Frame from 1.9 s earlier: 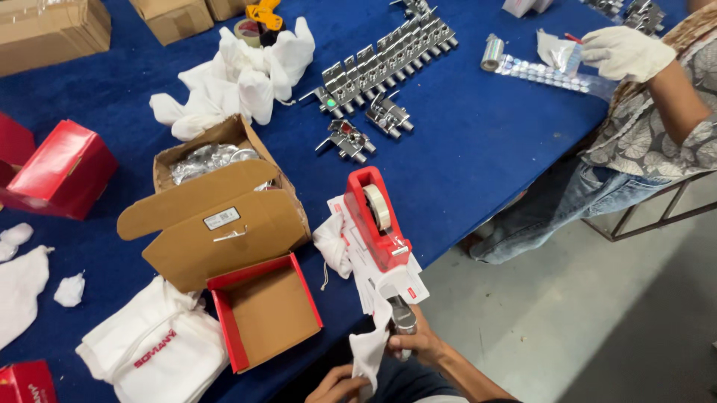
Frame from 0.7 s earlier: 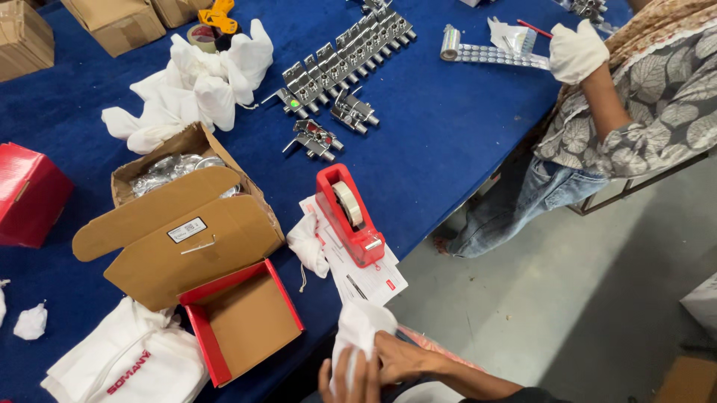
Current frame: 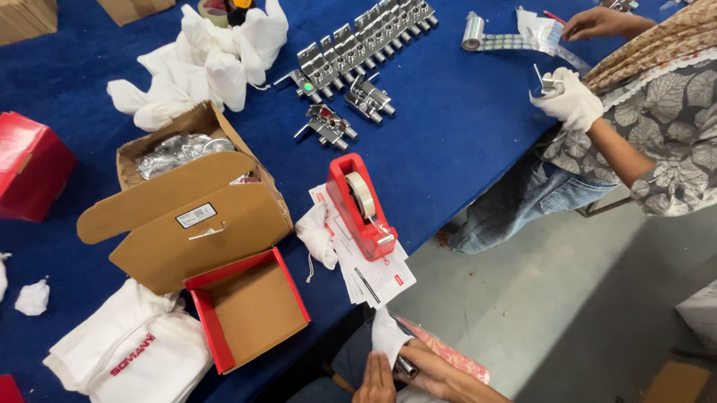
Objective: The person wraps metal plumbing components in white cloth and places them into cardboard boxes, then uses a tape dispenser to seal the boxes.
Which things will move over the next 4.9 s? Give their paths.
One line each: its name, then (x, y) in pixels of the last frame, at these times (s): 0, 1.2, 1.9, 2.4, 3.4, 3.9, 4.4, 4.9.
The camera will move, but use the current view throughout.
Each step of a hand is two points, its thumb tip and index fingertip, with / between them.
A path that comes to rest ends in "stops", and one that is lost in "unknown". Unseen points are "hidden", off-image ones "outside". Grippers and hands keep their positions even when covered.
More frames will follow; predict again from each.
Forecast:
white cloth drawstring pouch: (388, 336) (365, 358) (372, 363) (346, 377) (358, 365) (365, 367) (365, 356) (368, 395)
left hand: (381, 364)/(381, 350) (338, 373)/(334, 366) (385, 396)/(374, 394) outside/(367, 397) (335, 362)/(333, 348) (345, 364)/(375, 345) (335, 385)/(327, 359) (352, 382)/(343, 368)
right hand: (393, 344)/(386, 341) (392, 355)/(420, 352) (367, 363)/(381, 348) outside/(351, 394) outside outside (347, 276)/(349, 285) (370, 349)/(383, 366)

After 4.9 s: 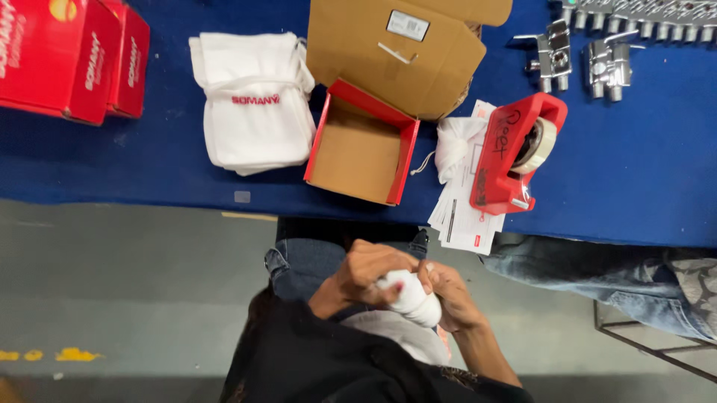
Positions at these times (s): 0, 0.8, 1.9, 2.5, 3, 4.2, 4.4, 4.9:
white cloth drawstring pouch: (412, 298) (493, 137) (484, 161) stops
white cloth drawstring pouch: (255, 103) (269, 99) (490, 210) (478, 293) (445, 263) (432, 252) (448, 243) (415, 254)
chrome tap valve: (620, 67) (620, 67) (620, 67) (616, 34) (623, 145) (425, 266) (426, 267) hidden
left hand: (406, 278)/(403, 262) (289, 167)/(286, 153) (436, 271)/(447, 248) (419, 299)/(421, 290) (394, 269)/(394, 255) (385, 265)/(406, 223) (404, 274)/(431, 237) (432, 288)/(462, 252)
right hand: (430, 266)/(427, 286) (473, 165)/(483, 145) (472, 216)/(459, 200) (624, 46)/(633, 24) (597, 148)/(627, 145) (419, 287)/(435, 252) (422, 280)/(426, 249) (442, 262)/(457, 244)

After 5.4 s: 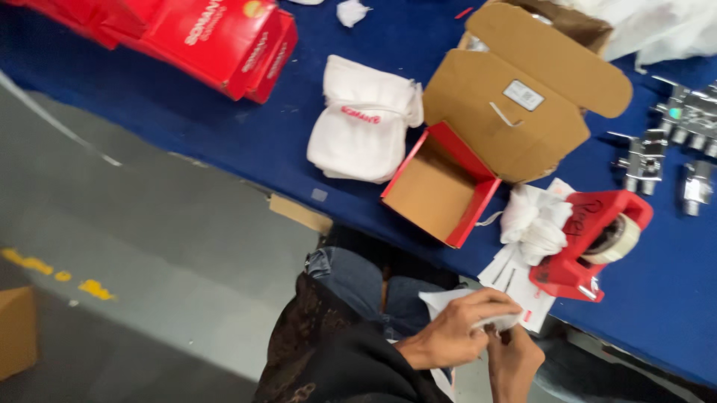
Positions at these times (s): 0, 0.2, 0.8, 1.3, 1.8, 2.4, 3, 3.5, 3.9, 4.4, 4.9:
white cloth drawstring pouch: (454, 306) (474, 308) (466, 291) (491, 339) (480, 297) (488, 350) (494, 340) (405, 236) (447, 251) (471, 289) (569, 161)
white cloth drawstring pouch: (362, 119) (362, 119) (362, 119) (362, 119) (362, 119) (362, 119) (362, 119) (362, 119) (362, 119) (362, 119) (386, 106)
left hand: (476, 328)/(517, 305) (459, 312)/(494, 286) (525, 366)/(518, 343) (490, 358)/(494, 349) (463, 324)/(467, 309) (451, 342)/(466, 330) (450, 285)/(453, 283) (451, 307)/(453, 296) (416, 228)/(423, 227) (478, 271)/(498, 244) (379, 162)/(377, 135)
right hand: (491, 321)/(505, 317) (493, 340)/(490, 349) (610, 383)/(566, 397) outside outside/(560, 398) outside outside (544, 292)/(521, 309) (492, 276)/(477, 283) (444, 301)/(449, 294) (564, 160)/(562, 171)

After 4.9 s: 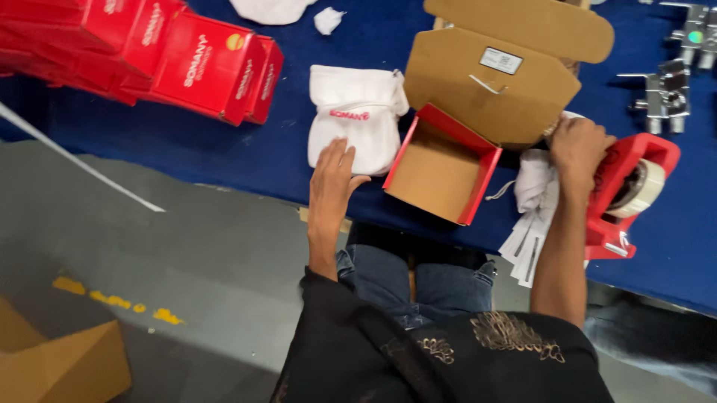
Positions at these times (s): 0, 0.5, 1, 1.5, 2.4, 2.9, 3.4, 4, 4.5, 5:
white cloth drawstring pouch: (569, 119) (557, 137) stops
white cloth drawstring pouch: (353, 118) (353, 114) (521, 232) (528, 207) (509, 231) (500, 265) (492, 287) (462, 313) (449, 320) (472, 354)
chrome tap valve: outside outside outside outside (707, 243) (493, 300) (461, 312) hidden hidden hidden
left hand: (362, 173)/(352, 148) (324, 160)/(329, 147) (473, 188)/(482, 173) (466, 264)/(481, 245) (442, 265)/(444, 251) (433, 278)/(451, 253) (442, 318)/(477, 284) (429, 313)/(452, 274) (402, 313)/(421, 276) (442, 318)/(454, 285)
right hand: (562, 119)/(564, 130) (575, 200)/(595, 189) (491, 247)/(491, 231) (716, 157)/outside (691, 255)/(709, 227) (480, 324)/(500, 280) (459, 317)/(464, 293) (468, 309)/(476, 299) (486, 327)/(486, 325) (486, 346)/(476, 341)

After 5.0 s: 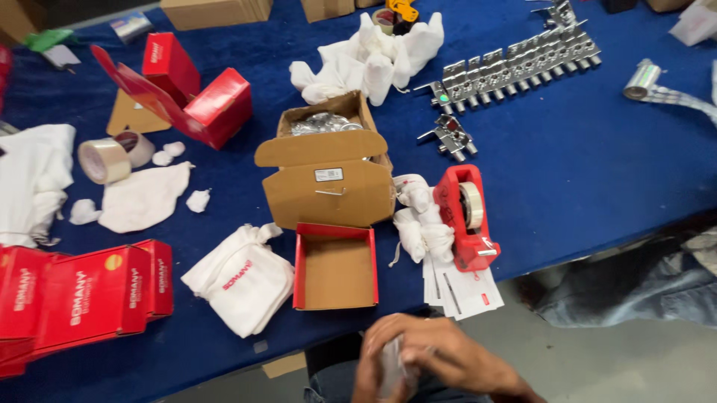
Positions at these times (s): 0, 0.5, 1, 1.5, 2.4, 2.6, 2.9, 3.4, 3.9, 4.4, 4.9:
white cloth drawstring pouch: (394, 364) (392, 361) (409, 345) (413, 333) (433, 353) (435, 338) (431, 353) (356, 302) (361, 303) (389, 235) (410, 186)
stack of white cloth pouches: (241, 279) (241, 279) (241, 279) (241, 279) (241, 279) (241, 279) (241, 279) (241, 279) (241, 279) (241, 279) (235, 266)
left hand: (401, 372)/(394, 334) (416, 346)/(418, 347) (427, 358)/(430, 355) (406, 328)/(425, 316) (411, 336)/(438, 327) (415, 331)/(432, 325) (417, 329)/(420, 331) (335, 323)/(335, 310) (336, 317)/(349, 314) (329, 293)/(319, 285) (258, 302)/(248, 294)
right hand: (405, 353)/(405, 358) (415, 322)/(420, 353) (465, 279)/(474, 314) (485, 339)/(461, 352) outside/(502, 393) (503, 397)/(502, 382) (587, 214)/(560, 231) (446, 302)/(445, 323) (402, 325)/(399, 328) (417, 248)/(417, 259) (410, 206)/(415, 204)

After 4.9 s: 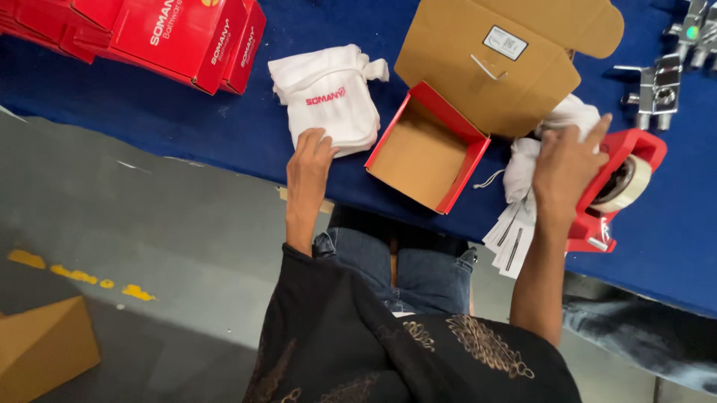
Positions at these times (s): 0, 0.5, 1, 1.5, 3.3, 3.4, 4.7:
white cloth drawstring pouch: (571, 118) (556, 118) stops
white cloth drawstring pouch: hidden hidden (438, 159) (481, 194) hidden hidden (452, 297)
stack of white cloth pouches: (327, 101) (329, 100) (372, 202) (355, 186) (301, 84) stops
chrome tap valve: (668, 91) (668, 91) (668, 91) (668, 91) (642, 50) (655, 49) (466, 293)
left hand: (335, 153)/(329, 139) (320, 124)/(320, 112) (410, 143)/(403, 119) (353, 199)/(331, 185) unknown
right hand: (549, 140)/(556, 141) (499, 177)/(526, 151) (431, 188)/(434, 167) (500, 187)/(523, 166) (634, 81)/(648, 54) (640, 84)/(660, 60) (489, 319)/(473, 249)

